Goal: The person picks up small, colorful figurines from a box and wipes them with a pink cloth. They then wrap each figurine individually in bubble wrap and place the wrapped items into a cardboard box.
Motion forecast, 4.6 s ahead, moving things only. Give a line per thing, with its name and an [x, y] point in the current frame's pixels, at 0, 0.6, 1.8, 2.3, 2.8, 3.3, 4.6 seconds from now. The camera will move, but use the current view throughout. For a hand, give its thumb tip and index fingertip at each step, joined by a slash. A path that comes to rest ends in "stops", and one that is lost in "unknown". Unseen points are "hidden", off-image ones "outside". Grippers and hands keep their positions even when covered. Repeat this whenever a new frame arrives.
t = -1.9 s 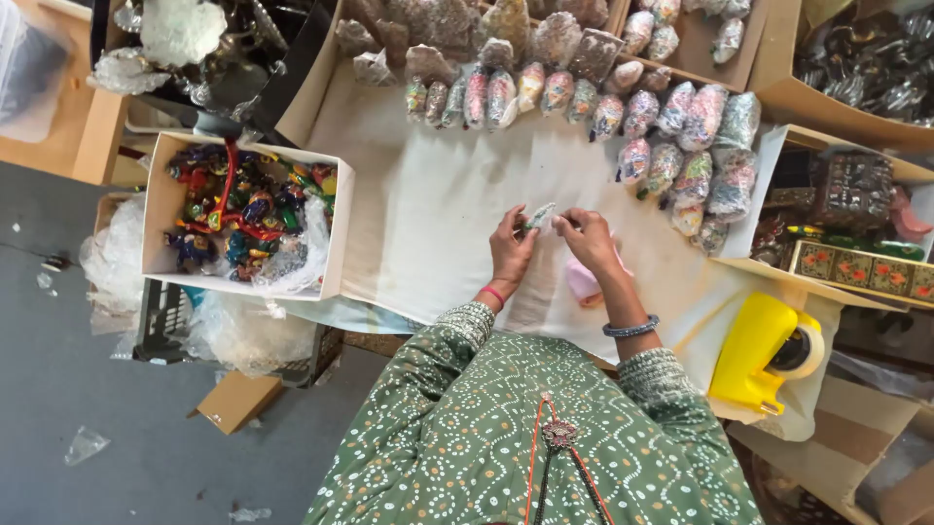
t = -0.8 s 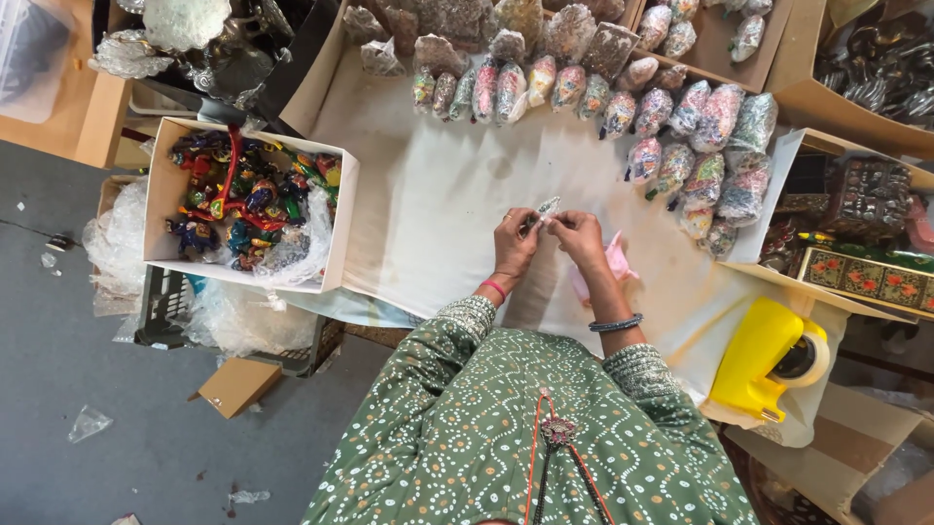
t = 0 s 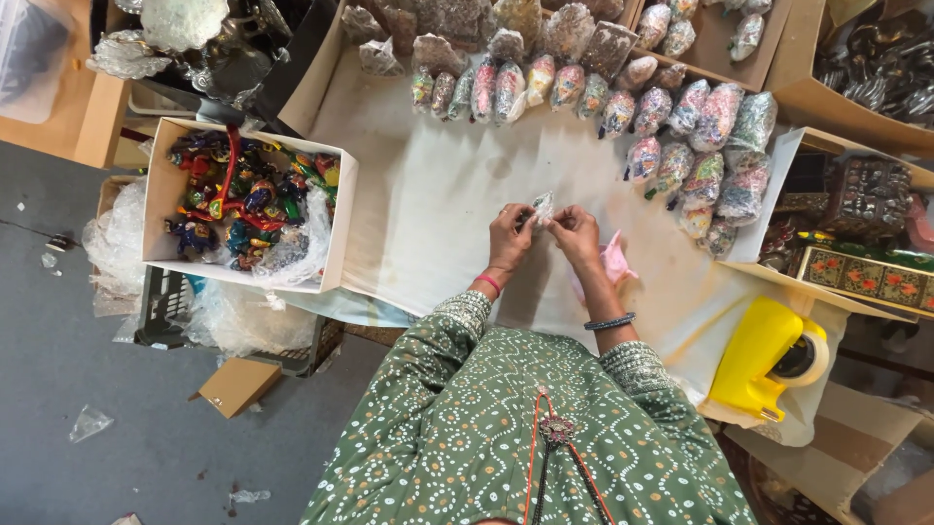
small bubble-wrapped figurine: [541, 210] [536, 215] [565, 231] [568, 229] [570, 237] [569, 236] [562, 223]
left hand: [535, 217]/[532, 210] [525, 214]/[523, 209] [544, 237]/[544, 228] [549, 239]/[551, 225] [552, 239]/[554, 227] [555, 240]/[557, 227] [541, 224]/[542, 214]
right hand: [543, 219]/[553, 219] [543, 226]/[557, 221] [553, 242]/[569, 225] [565, 238]/[577, 226] [571, 248]/[574, 234] [579, 231]/[571, 230] [561, 249]/[575, 221]

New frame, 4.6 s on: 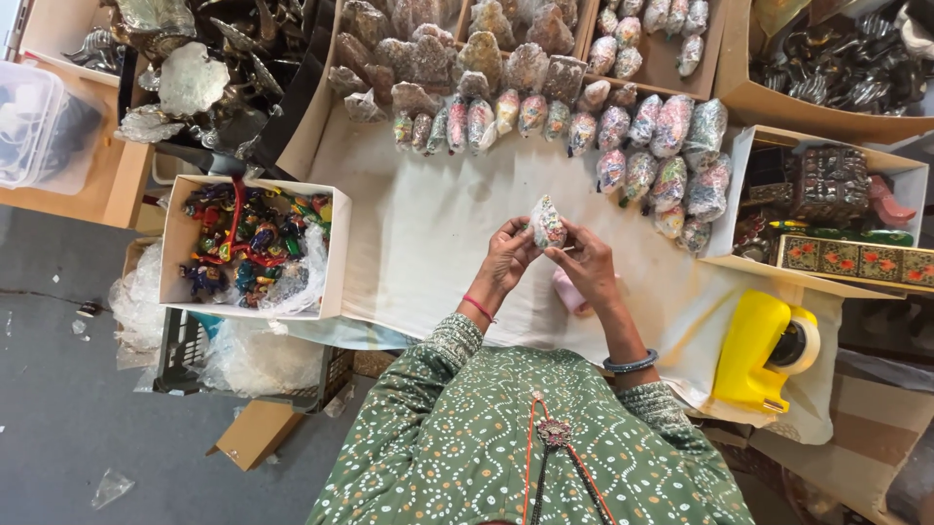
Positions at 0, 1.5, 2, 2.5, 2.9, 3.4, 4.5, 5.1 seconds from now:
small bubble-wrapped figurine: [547, 225] [570, 222] [573, 229] [620, 170] [682, 32] [662, 22] [659, 14] [636, 19]
left hand: [529, 228]/[529, 220] [535, 240]/[525, 201] [557, 242]/[563, 228] [510, 223]/[488, 203] [510, 219]/[488, 195] stops
right hand: [548, 247]/[558, 220] [581, 231]/[582, 213] [571, 244]/[588, 215] [617, 187]/[634, 169] [674, 40]/[697, 34] [654, 29]/[675, 25] [654, 26]/[669, 18] [592, 170]/[594, 161]

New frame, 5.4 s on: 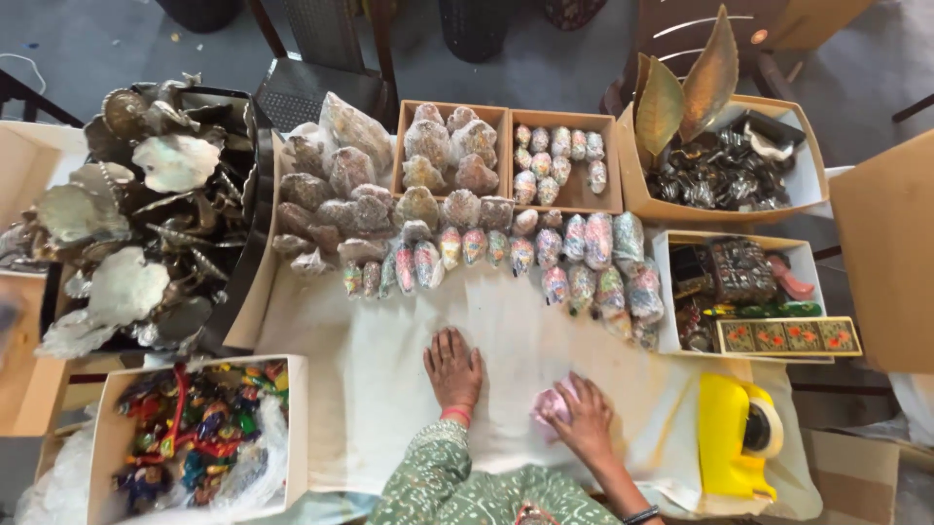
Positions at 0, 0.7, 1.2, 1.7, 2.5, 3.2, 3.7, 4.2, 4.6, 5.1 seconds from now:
pink cloth: [556, 404] [552, 387] [556, 377] [564, 375] [567, 357] [567, 357] [564, 362] [570, 368] stops
black painted horse figurine: hidden hidden hidden hidden hidden hidden hidden hidden [139, 398] [417, 353]
right hand: [544, 413]/[552, 380] [553, 394]/[564, 374] [550, 386]/[566, 371] [554, 379]/[575, 372] [560, 368]/[580, 364] [561, 370]/[579, 366] [557, 371]/[580, 366] [560, 375]/[584, 370] [553, 383]/[580, 365] [564, 374]/[573, 362]

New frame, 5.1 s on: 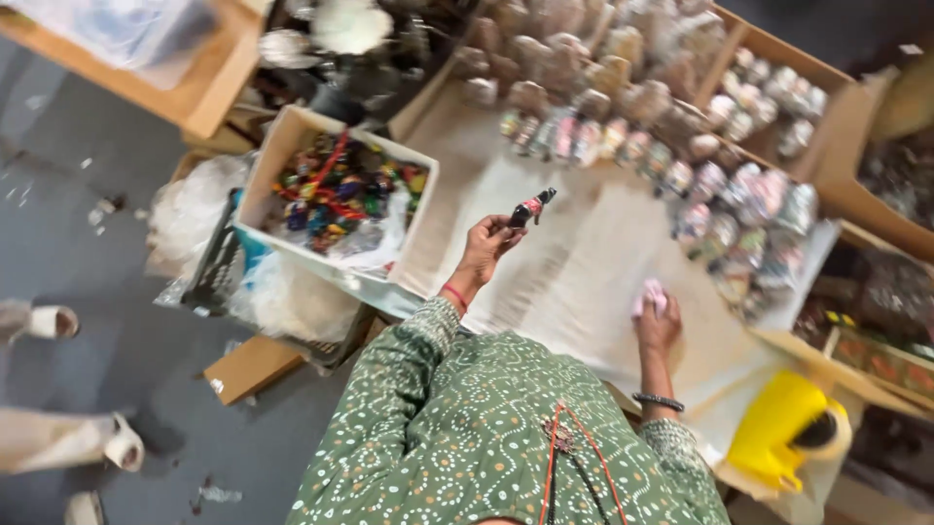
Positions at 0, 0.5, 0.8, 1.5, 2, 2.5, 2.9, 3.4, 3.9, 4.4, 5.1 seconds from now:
pink cloth: [651, 298] [630, 294] [634, 279] [585, 219] [584, 223] [594, 249] [621, 245] [624, 237] [635, 257] [650, 270] [617, 273]
black painted horse figurine: [531, 209] [563, 241] [566, 233] [561, 225] [558, 224] [576, 238] [589, 262] [587, 261] [595, 243] [614, 250] [614, 241]
left hand: [510, 228]/[509, 219] [551, 256]/[551, 250] [561, 240]/[546, 219] [560, 235]/[557, 206] [555, 238]/[555, 206] [572, 228]/[568, 220] [594, 226]/[602, 244] [589, 235]/[597, 253] [582, 227]/[589, 236] [611, 242]/[611, 233] [598, 244]/[598, 235]
right hand: [649, 293]/[662, 287] [629, 292]/[644, 287] [627, 276]/[646, 269] [577, 228]/[580, 209] [569, 224]/[578, 202] [583, 242]/[596, 237] [618, 246]/[625, 232] [617, 240]/[630, 227] [627, 261]/[647, 247] [656, 256]/[655, 263] [613, 272]/[623, 259]

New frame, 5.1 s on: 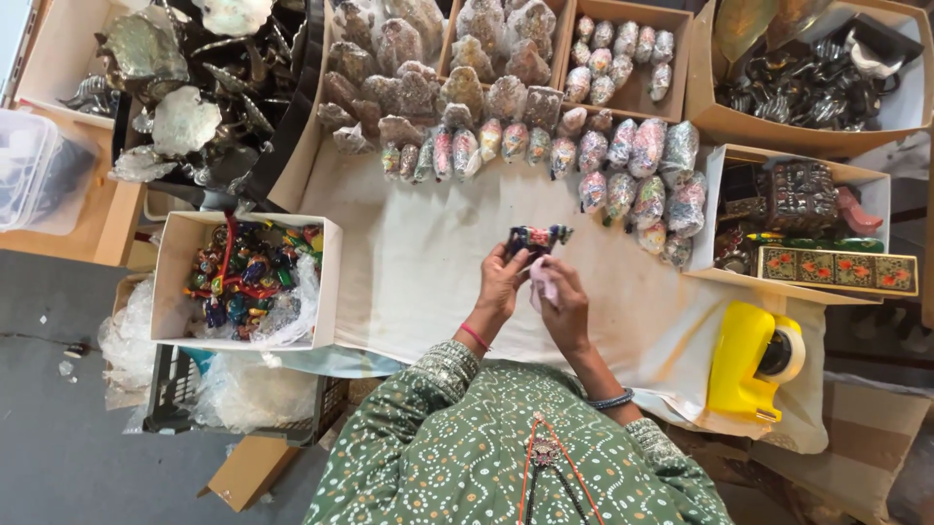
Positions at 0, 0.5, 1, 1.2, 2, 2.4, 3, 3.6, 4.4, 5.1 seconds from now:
pink cloth: [544, 279] [561, 284] [567, 253] [563, 263] [545, 252] [532, 256] [523, 266] [544, 268] [542, 256] [528, 224]
black painted horse figurine: [537, 239] [521, 227] [532, 250] [533, 249] [526, 278] [517, 261] [524, 266] [532, 270] [526, 253] [509, 226]
left hand: [523, 248]/[521, 238] [514, 242]/[514, 230] [521, 252]/[525, 241] [518, 243]/[525, 237] [530, 247]/[542, 254] [528, 240]/[533, 244] [527, 246]/[539, 248] [528, 248]/[533, 260] [509, 225]/[531, 248] [508, 219]/[510, 217]
right hand: [540, 278]/[544, 263] [566, 265]/[574, 253] [555, 258]/[564, 234] [552, 272]/[555, 255] [539, 243]/[539, 233] [525, 267]/[528, 245] [513, 269]/[518, 250] [533, 253]/[540, 251] [521, 262]/[532, 243] [520, 245]/[521, 214]

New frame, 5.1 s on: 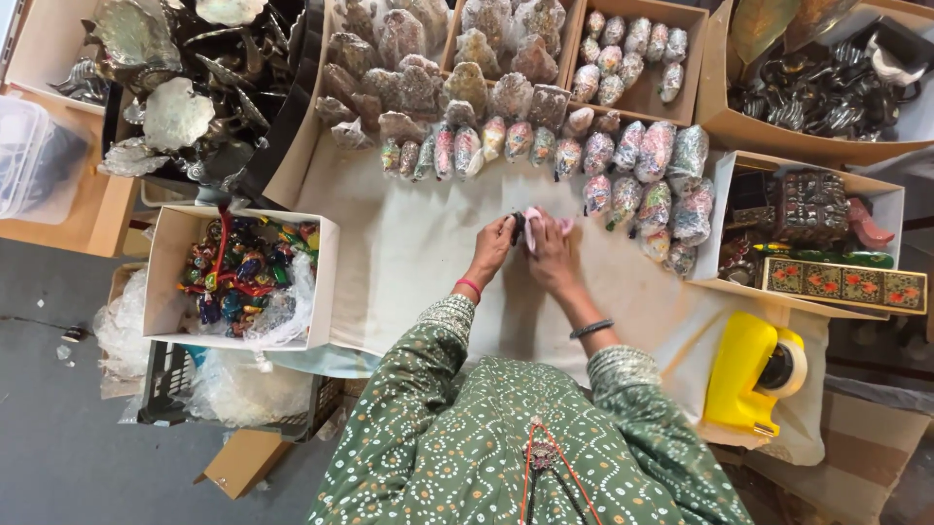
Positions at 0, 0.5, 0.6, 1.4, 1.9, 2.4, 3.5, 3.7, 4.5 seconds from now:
pink cloth: [536, 226] [535, 224] [540, 223] [550, 243] [534, 244] [533, 217] [555, 227] [539, 223] [554, 240]
left hand: [515, 220]/[517, 217] [514, 235]/[514, 228] [515, 238]/[514, 230] [512, 249]/[508, 259] [508, 243]/[505, 252] [513, 236]/[510, 240] [527, 230]/[517, 207] [529, 231]/[521, 210] [521, 228]/[522, 213]
right hand: [527, 247]/[529, 216] [534, 232]/[540, 211] [531, 229]/[535, 211] [540, 253]/[543, 234] [532, 254]/[532, 233] [531, 227]/[536, 207] [543, 236]/[553, 215] [533, 230]/[540, 214] [547, 249]/[548, 231]

